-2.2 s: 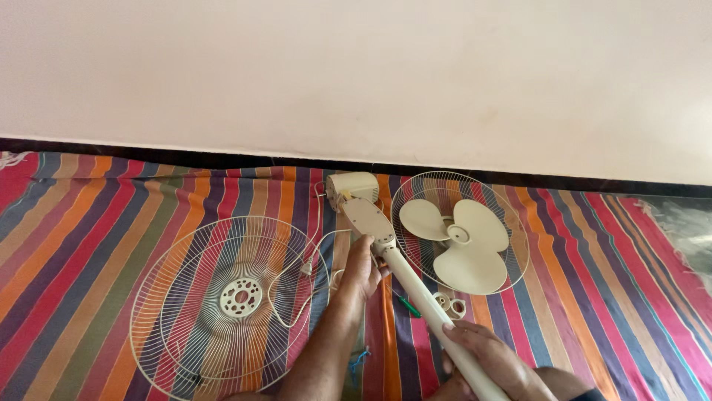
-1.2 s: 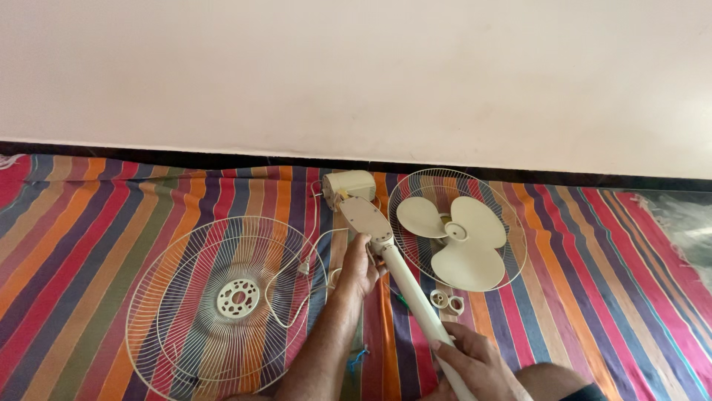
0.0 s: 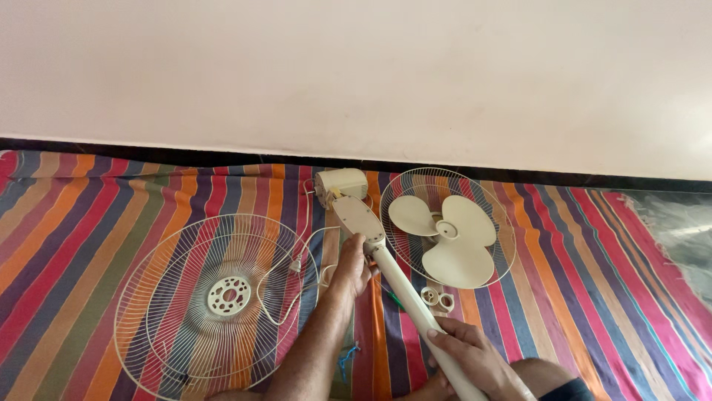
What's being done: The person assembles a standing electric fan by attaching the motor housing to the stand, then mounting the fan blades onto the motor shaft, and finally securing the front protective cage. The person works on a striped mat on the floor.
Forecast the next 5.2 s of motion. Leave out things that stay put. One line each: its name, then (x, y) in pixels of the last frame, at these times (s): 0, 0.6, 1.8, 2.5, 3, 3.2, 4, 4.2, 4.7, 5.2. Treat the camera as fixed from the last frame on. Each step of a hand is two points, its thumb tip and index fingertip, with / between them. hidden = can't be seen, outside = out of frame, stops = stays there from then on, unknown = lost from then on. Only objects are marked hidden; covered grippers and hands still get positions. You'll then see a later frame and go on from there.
white fan stand pole: (426, 325) (422, 326) (428, 326) (429, 329) (421, 320) (424, 317) (412, 318) (412, 317) (409, 321) (416, 323)
left hand: (365, 233)/(376, 237) (364, 237)/(372, 235) (361, 232)/(374, 236) (370, 245)/(374, 247) (364, 240)/(368, 243) (360, 238)/(366, 241) (353, 234)/(362, 237) (357, 239)/(362, 238) (350, 231)/(360, 237) (356, 238)/(365, 246)
right hand: (431, 333)/(423, 329) (434, 326)/(422, 332) (442, 326)/(429, 321) (433, 323)/(423, 298) (431, 321)/(421, 295) (440, 320)/(425, 293) (425, 334)/(410, 298) (426, 334)/(409, 298) (430, 328)/(411, 309) (437, 337)/(424, 314)

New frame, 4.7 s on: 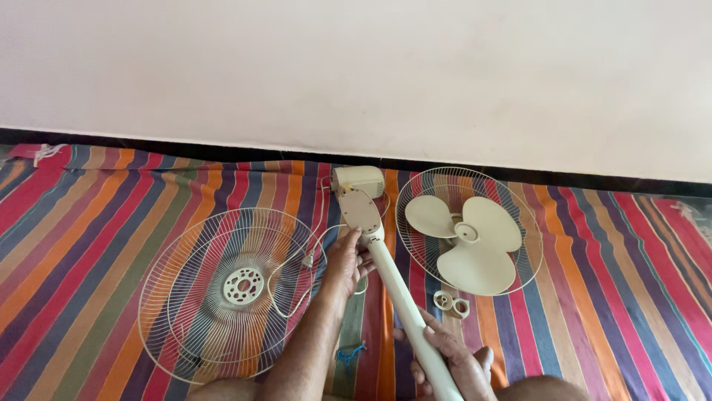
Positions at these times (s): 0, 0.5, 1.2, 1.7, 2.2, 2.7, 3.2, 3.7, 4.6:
cream fan motor unit with switch housing and cord: (357, 199) (360, 202) (364, 212) (362, 224) (358, 230) (369, 225) stops
white fan stand pole: (412, 322) (420, 324) (433, 318) (414, 301) (387, 289) (420, 260) (468, 255) (495, 309) (507, 337)
left hand: (357, 227)/(369, 234) (365, 234)/(375, 243) (374, 255)/(378, 258) (373, 279)/(367, 277) (377, 293)/(387, 295) (418, 304)/(412, 287) (389, 290)/(381, 277) (370, 281)/(362, 271) (381, 296)/(364, 280)
right hand: (432, 331)/(416, 309) (439, 341)/(430, 316) (445, 325)/(430, 292) (410, 287)/(410, 257) (374, 273)/(382, 246) (408, 249)/(418, 228) (460, 260)/(466, 236) (498, 325)/(490, 300) (498, 324)/(499, 313)

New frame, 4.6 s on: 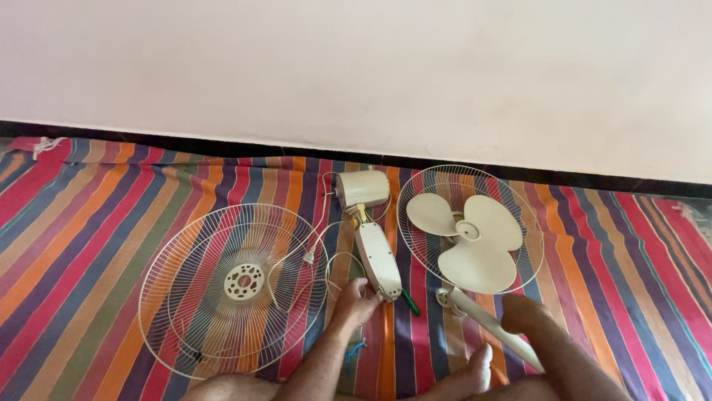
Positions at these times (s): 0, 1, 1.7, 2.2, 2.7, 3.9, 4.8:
cream fan motor unit with switch housing and cord: (368, 228) (361, 226) (361, 235) (368, 240) (375, 274) (381, 291) (378, 290)
white fan stand pole: (508, 338) (526, 349) stops
left hand: (382, 296)/(365, 281) (331, 272)/(327, 253) (331, 253)/(323, 245) (334, 242)/(331, 243) (298, 216)/(293, 202) (357, 236)/(344, 220) (355, 245)/(337, 221)
right hand: (499, 324)/(500, 314) (360, 282)/(390, 243) (367, 289)/(384, 258) (379, 300)/(378, 282) (391, 346)/(383, 320) (401, 359)/(393, 355) (390, 315)/(389, 321)

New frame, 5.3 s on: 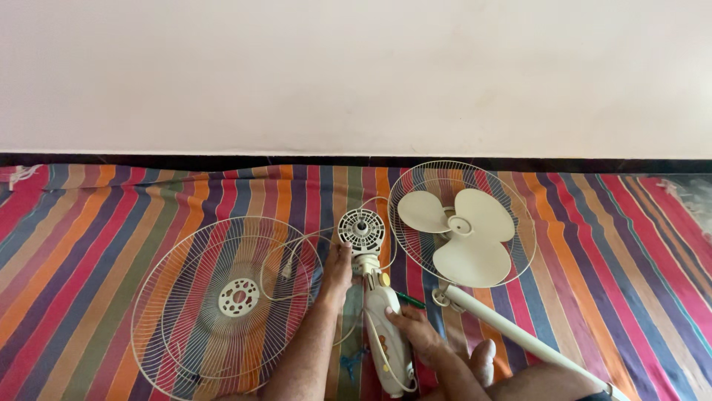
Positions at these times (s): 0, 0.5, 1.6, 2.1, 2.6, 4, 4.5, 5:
left hand: (345, 243)/(346, 239) (353, 251)/(358, 254) (350, 253)/(362, 258) (349, 253)/(359, 257) (337, 246)/(354, 257) (342, 242)/(350, 255) (341, 246)/(347, 253) (335, 247)/(344, 254)
right hand: (387, 309)/(382, 318) (378, 314)/(390, 314) (376, 323)/(408, 289) (371, 327)/(408, 290) (383, 316)/(391, 305) (402, 314)/(377, 321) (395, 318)/(376, 326) (390, 319)/(374, 329)

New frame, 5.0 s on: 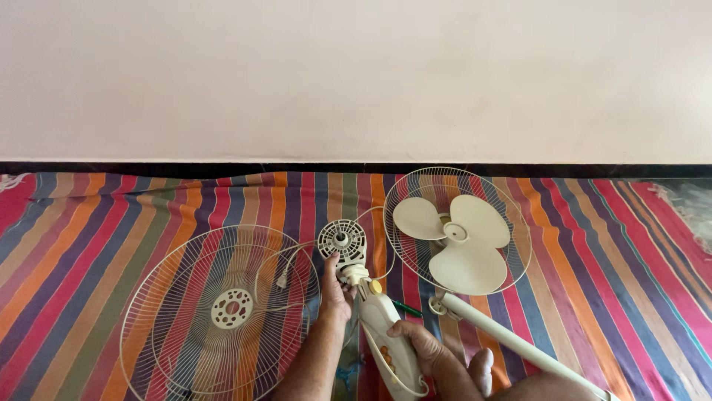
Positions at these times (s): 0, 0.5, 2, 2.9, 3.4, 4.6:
cream fan motor unit with switch housing and cord: (372, 296) (373, 295) (376, 287) (366, 294) (368, 290) (361, 286)
left hand: (336, 256)/(345, 262) (338, 255)/(342, 258) (331, 243)/(347, 224) (324, 246)/(337, 229) (315, 244)/(332, 232) (311, 241)/(316, 226)
right hand: (392, 331)/(376, 339) (385, 336)/(377, 335) (395, 353)/(382, 303) (373, 355)/(381, 298) (372, 345)/(380, 298) (373, 341)/(387, 304)

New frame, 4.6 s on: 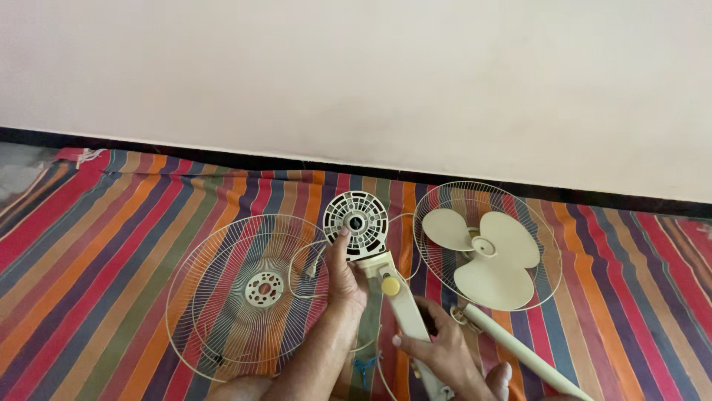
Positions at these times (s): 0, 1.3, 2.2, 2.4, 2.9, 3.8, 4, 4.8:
cream fan motor unit with switch housing and cord: (388, 283) (404, 298) (386, 302) (385, 301) (386, 305) (390, 298) (389, 297) (402, 299)
left hand: (346, 233)/(350, 222) (364, 245)/(385, 238) (351, 252)/(348, 240) (352, 251)/(351, 240) (351, 256)/(357, 246) (348, 249)/(346, 240) (347, 250)/(342, 243) (347, 253)/(364, 238)
right hand: (395, 337)/(411, 305) (403, 322)/(405, 296) (390, 309)/(397, 291) (395, 308)/(398, 291) (395, 309)/(398, 293) (388, 328)/(405, 308) (390, 328)/(409, 300) (407, 326)/(416, 303)

